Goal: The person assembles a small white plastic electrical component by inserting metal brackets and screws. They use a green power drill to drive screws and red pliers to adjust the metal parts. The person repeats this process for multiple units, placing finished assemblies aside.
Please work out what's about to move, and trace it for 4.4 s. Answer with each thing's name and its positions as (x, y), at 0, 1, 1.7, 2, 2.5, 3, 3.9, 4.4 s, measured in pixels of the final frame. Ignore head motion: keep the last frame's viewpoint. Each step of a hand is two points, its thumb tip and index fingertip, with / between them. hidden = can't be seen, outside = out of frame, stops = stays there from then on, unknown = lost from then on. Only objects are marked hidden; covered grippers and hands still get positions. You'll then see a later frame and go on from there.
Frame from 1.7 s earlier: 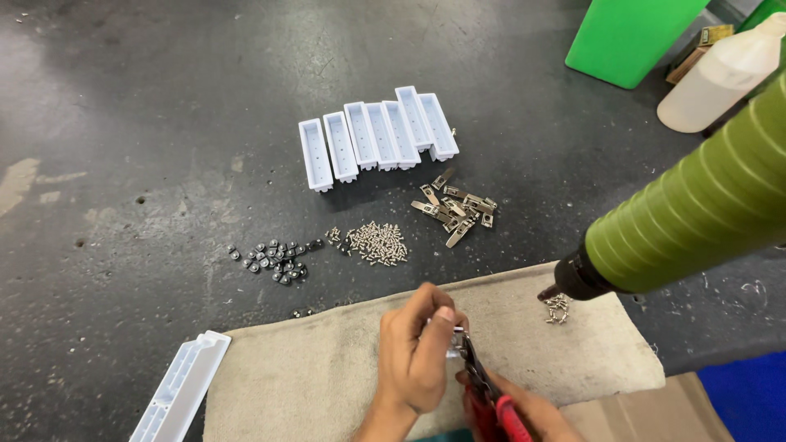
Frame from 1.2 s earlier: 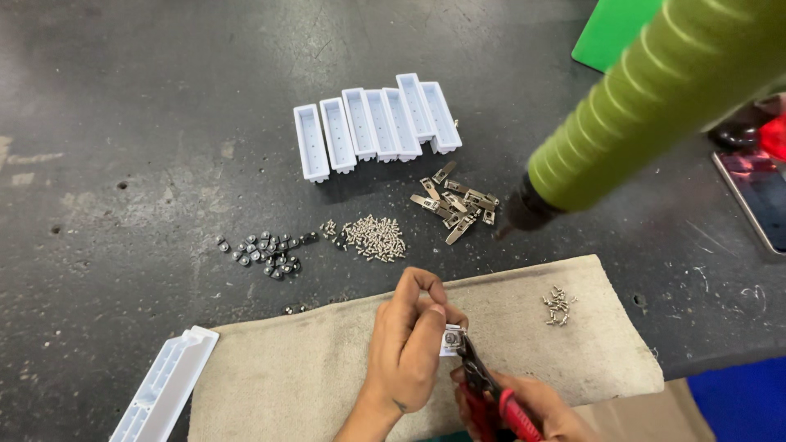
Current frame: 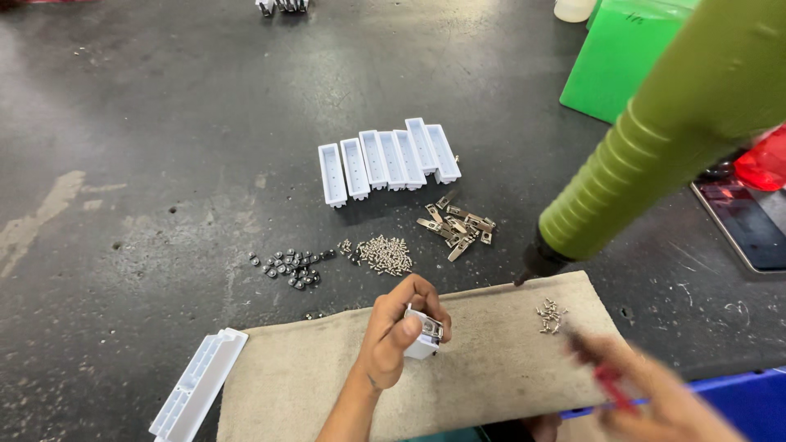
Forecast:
white plastic component with metal bracket: (422, 334) (432, 345) (443, 360) (442, 356) (442, 357) (442, 362) (446, 355) (440, 343)
red-handled pliers: (604, 373) (612, 273) stops
green power drill: (645, 141) (645, 141) (645, 141) (645, 141) (645, 141) (645, 141) (614, 112) hidden
left hand: (419, 324)/(434, 311) (464, 356)/(455, 316) (471, 373)/(459, 317) (448, 375)/(449, 307) (458, 384)/(453, 312) (456, 376)/(453, 320) (470, 370)/(453, 316) (469, 354)/(449, 302)
right hand: (595, 396)/(574, 334) (440, 370)/(438, 332) (449, 382)/(451, 346) (447, 385)/(446, 350) (447, 387)/(450, 350) (448, 385)/(448, 344) (677, 52)/(587, 35) unknown

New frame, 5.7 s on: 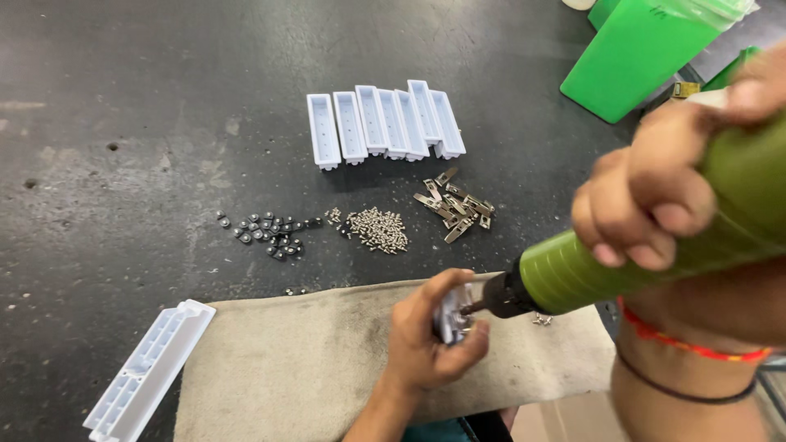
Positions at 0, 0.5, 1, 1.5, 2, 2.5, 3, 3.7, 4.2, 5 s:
white plastic component with metal bracket: (453, 316) (481, 322) (481, 318) (476, 318) (478, 321) (480, 323) (479, 323) (478, 321) (482, 332) (488, 324)
green power drill: (657, 233) (666, 252) (647, 234) (678, 224) (705, 228) (714, 183) (722, 191) (723, 195) (733, 177) (777, 218)
left hand: (487, 321)/(468, 272) (511, 329)/(493, 283) (507, 316)/(491, 277) (509, 326)/(489, 278) (516, 333)/(490, 278) (519, 335)/(489, 278) (516, 336)/(490, 279) (521, 342)/(486, 284) (521, 350)/(487, 294) (515, 333)/(482, 283)
right hand: (727, 192)/(721, 178) (699, 201)/(719, 208) (690, 188)/(711, 209) (778, 158)/(741, 102) outside/(737, 167) outside/(710, 131) outside/(738, 124) outside/(723, 130) outside/(689, 161) (598, 338)/(624, 294)

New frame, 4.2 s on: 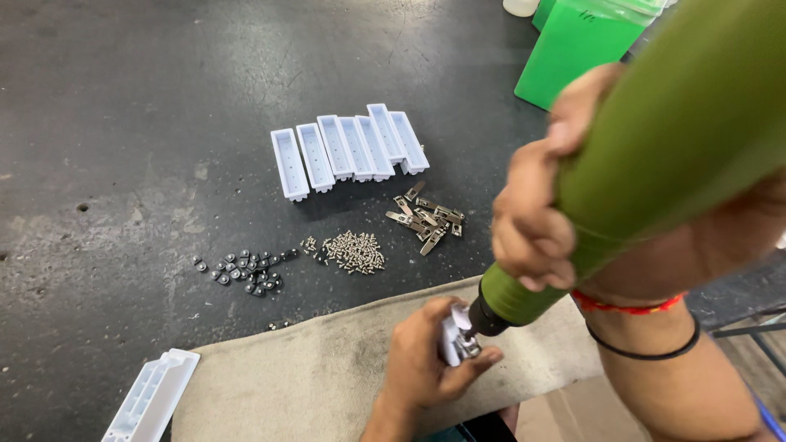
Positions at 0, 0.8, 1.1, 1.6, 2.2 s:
green power drill: (632, 172) (689, 199) stops
left hand: (496, 351)/(458, 302) (490, 336)/(452, 292) (484, 350)/(456, 300) stops
right hand: outside/(580, 168) (560, 330)/(575, 285) (488, 364)/(464, 305) (491, 363)/(492, 333) (485, 365)/(468, 310)

